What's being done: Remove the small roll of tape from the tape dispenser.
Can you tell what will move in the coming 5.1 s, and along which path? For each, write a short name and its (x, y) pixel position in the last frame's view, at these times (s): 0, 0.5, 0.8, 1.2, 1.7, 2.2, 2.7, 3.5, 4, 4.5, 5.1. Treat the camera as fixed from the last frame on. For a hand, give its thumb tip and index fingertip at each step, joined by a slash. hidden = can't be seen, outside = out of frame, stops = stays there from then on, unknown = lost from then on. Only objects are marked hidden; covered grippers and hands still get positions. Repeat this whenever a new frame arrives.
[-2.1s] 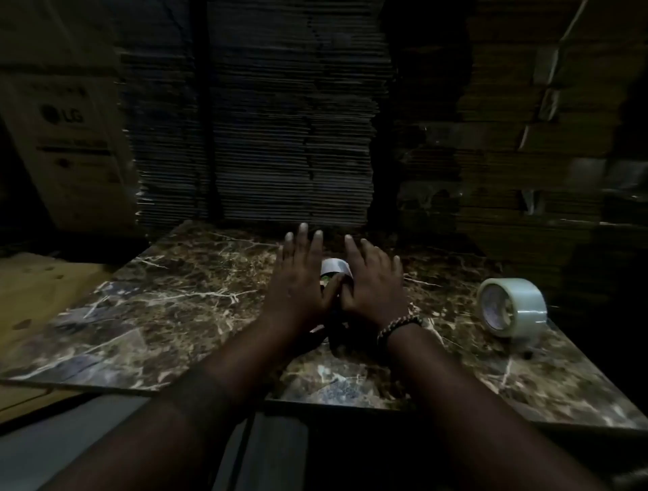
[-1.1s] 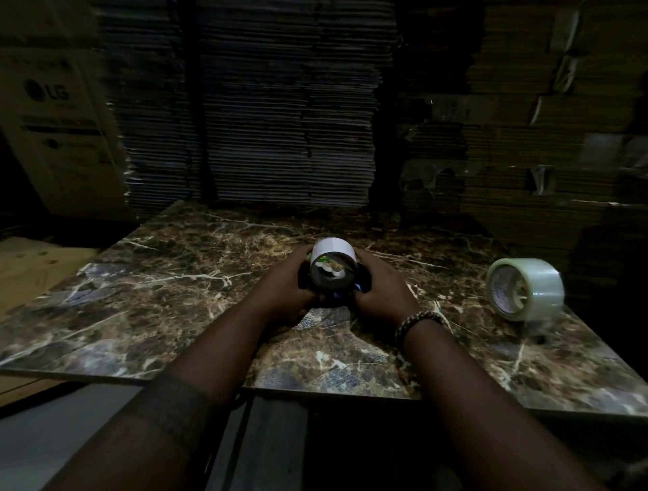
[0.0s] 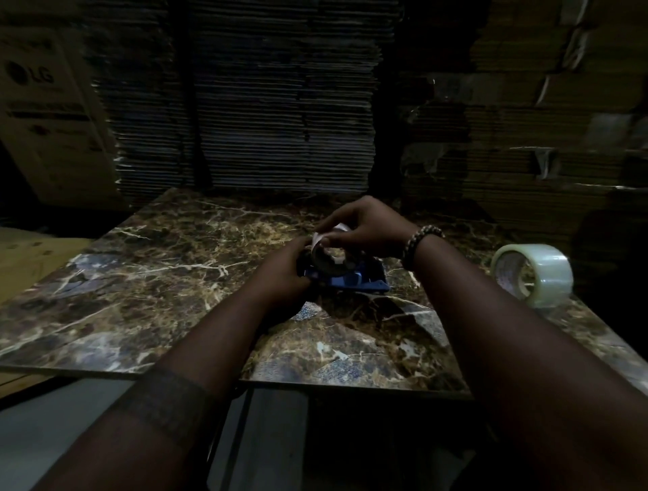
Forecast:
small white tape roll: (335, 252) (347, 242) (355, 243) (360, 244) (358, 243) (356, 242) (352, 243) (348, 243) (349, 242) (358, 242) (368, 244)
left hand: (316, 283)/(321, 240) (321, 287)/(316, 240) (322, 289)/(314, 240) (322, 290)/(315, 242) (327, 277)/(316, 238) (319, 267)/(322, 251) (303, 284)/(320, 283) (316, 268)/(320, 248) (324, 270)/(338, 247) (323, 272)/(344, 250) (326, 274)/(343, 249)
right hand: (324, 237)/(318, 228) (358, 240)/(354, 210) (369, 248)/(366, 220) (375, 253)/(372, 229) (381, 285)/(377, 242) (380, 272)/(377, 257) (378, 271)/(370, 259) (378, 228)/(374, 222) (344, 264)/(352, 216) (351, 265)/(358, 217) (364, 267)/(369, 220)

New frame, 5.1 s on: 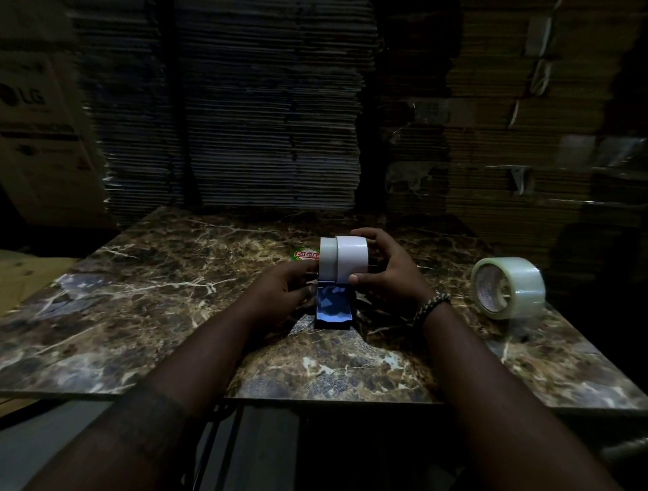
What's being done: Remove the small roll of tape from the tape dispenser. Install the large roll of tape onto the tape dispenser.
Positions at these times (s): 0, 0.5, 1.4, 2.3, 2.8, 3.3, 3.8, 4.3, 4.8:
small white tape roll: (352, 259) (362, 259) (389, 259) (390, 268) (391, 268) (406, 267) stops
left hand: (313, 289)/(329, 265) (309, 293)/(327, 268) (307, 292)/(321, 268) (304, 292)/(323, 268) (305, 250)/(313, 230) (444, 264)/(449, 231) (481, 310)/(499, 253) (493, 311)/(503, 252) (503, 288)/(511, 259)
right hand: (349, 282)/(353, 237) (357, 282)/(359, 237) (383, 275)/(402, 228) (379, 272)/(403, 230) (387, 258)/(402, 229) (494, 255)/(499, 231) (540, 291)/(538, 294) (523, 306)/(524, 302) (527, 320)/(526, 305)

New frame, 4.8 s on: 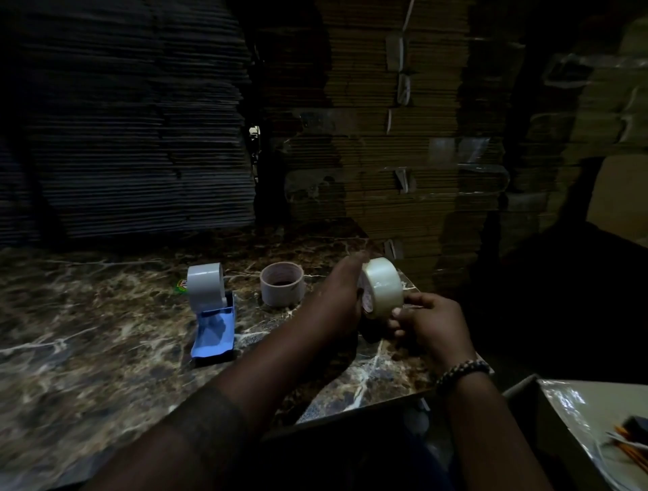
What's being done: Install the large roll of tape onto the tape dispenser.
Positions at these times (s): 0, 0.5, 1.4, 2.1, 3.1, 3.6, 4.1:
large clear tape roll: (380, 288) (380, 290) (265, 285) (237, 285) (228, 293) (238, 281) (237, 275)
left hand: (371, 289)/(375, 261) (373, 308)/(372, 254) (250, 290)/(243, 246) (250, 292)/(209, 279) (247, 292)/(210, 284) (259, 278)/(219, 274) (182, 273)/(182, 256)
right hand: (395, 314)/(394, 300) (398, 322)/(390, 300) (301, 296)/(292, 279) (263, 267)/(253, 258) (269, 275)/(267, 271) (261, 263)/(239, 285) (251, 248)/(242, 260)

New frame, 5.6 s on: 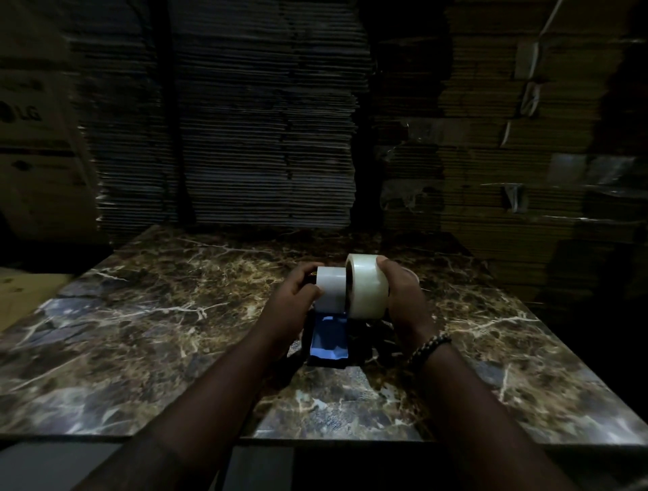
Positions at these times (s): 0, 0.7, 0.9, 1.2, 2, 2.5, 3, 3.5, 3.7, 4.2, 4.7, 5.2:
blue tape dispenser: (329, 315) (328, 314) (329, 312) (330, 313) (330, 314) (336, 315) (335, 319) (339, 327) (340, 330) (340, 335) (340, 336) (327, 329)
large clear tape roll: (367, 286) (360, 289) (357, 289) (352, 290) (359, 288) (364, 287) (355, 288) (349, 289) (346, 288) (343, 288) (339, 287) (330, 285)
left hand: (320, 289)/(329, 267) (320, 277)/(328, 266) (316, 275)/(323, 263) (317, 280)/(316, 264) (318, 286)/(326, 264) (324, 287)/(327, 261) (323, 290)/(329, 264) (338, 284)/(323, 261) (347, 301)/(323, 263) (348, 330)/(320, 262) (343, 324)/(322, 259) (342, 313)/(323, 263)
right hand: (377, 257)/(364, 270) (371, 257)/(359, 274) (368, 261)/(365, 270) (363, 267)/(366, 265) (368, 262)/(361, 265) (371, 257)/(366, 260) (365, 262)/(359, 262) (355, 261)/(350, 265) (353, 261)/(348, 266) (351, 259)/(347, 266) (345, 258)/(344, 265) (365, 256)/(354, 272)

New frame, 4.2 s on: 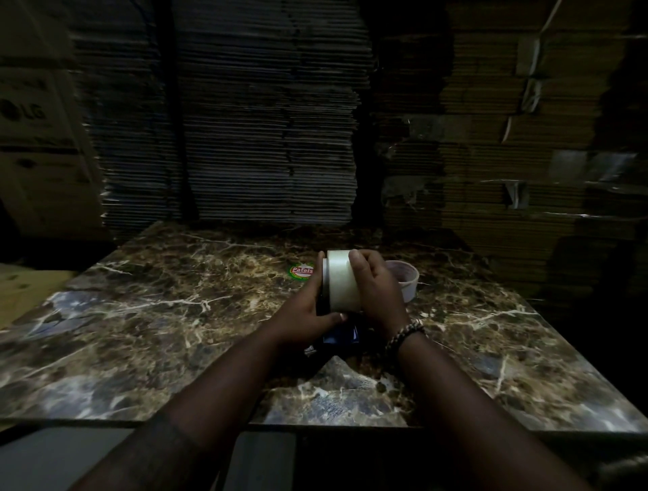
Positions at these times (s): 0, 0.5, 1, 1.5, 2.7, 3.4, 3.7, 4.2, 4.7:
blue tape dispenser: (341, 326) (341, 328) (328, 320) (326, 318) (326, 321) (320, 320) (320, 322) (317, 323) (314, 325)
large clear tape roll: (344, 280) (340, 280) (332, 278) (328, 285) (326, 286) (324, 287) (325, 288) (321, 291) (313, 291)
left hand: (349, 321)/(321, 256) (344, 316)/(323, 252) (343, 305)/(324, 256) (319, 294)/(316, 260) (313, 295)/(319, 251) (316, 327)/(290, 249) (332, 268)/(339, 233) (318, 277)/(331, 257) (294, 290)/(300, 268)
right hand: (352, 252)/(348, 259) (346, 251)/(345, 259) (365, 249)/(355, 265) (361, 272)/(357, 277) (355, 285)/(352, 284) (353, 283)/(344, 271) (353, 284)/(343, 272) (350, 282)/(340, 272) (335, 272)/(328, 265)

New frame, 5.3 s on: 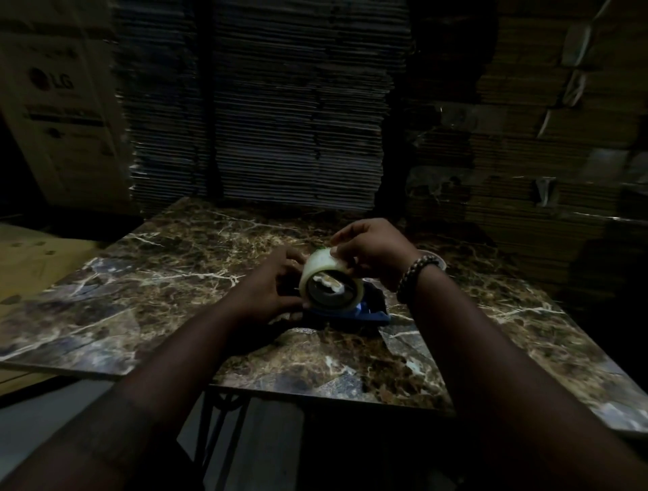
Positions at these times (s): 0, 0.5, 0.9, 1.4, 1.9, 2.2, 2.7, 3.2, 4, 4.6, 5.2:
left hand: (306, 307)/(303, 265) (321, 311)/(323, 264) (311, 300)/(320, 259) (315, 296)/(315, 248) (319, 298)/(315, 249) (317, 296)/(314, 250) (316, 297)/(314, 251) (315, 298)/(315, 250) (314, 299)/(317, 259) stops
right hand: (333, 254)/(333, 245) (344, 260)/(344, 248) (340, 260)/(340, 249) (345, 261)/(344, 251) (370, 282)/(365, 268) (378, 291)/(371, 275) (397, 300)/(388, 287) (402, 306)/(396, 297) (387, 303)/(392, 305) (397, 304)/(395, 300) (383, 315)/(393, 309)

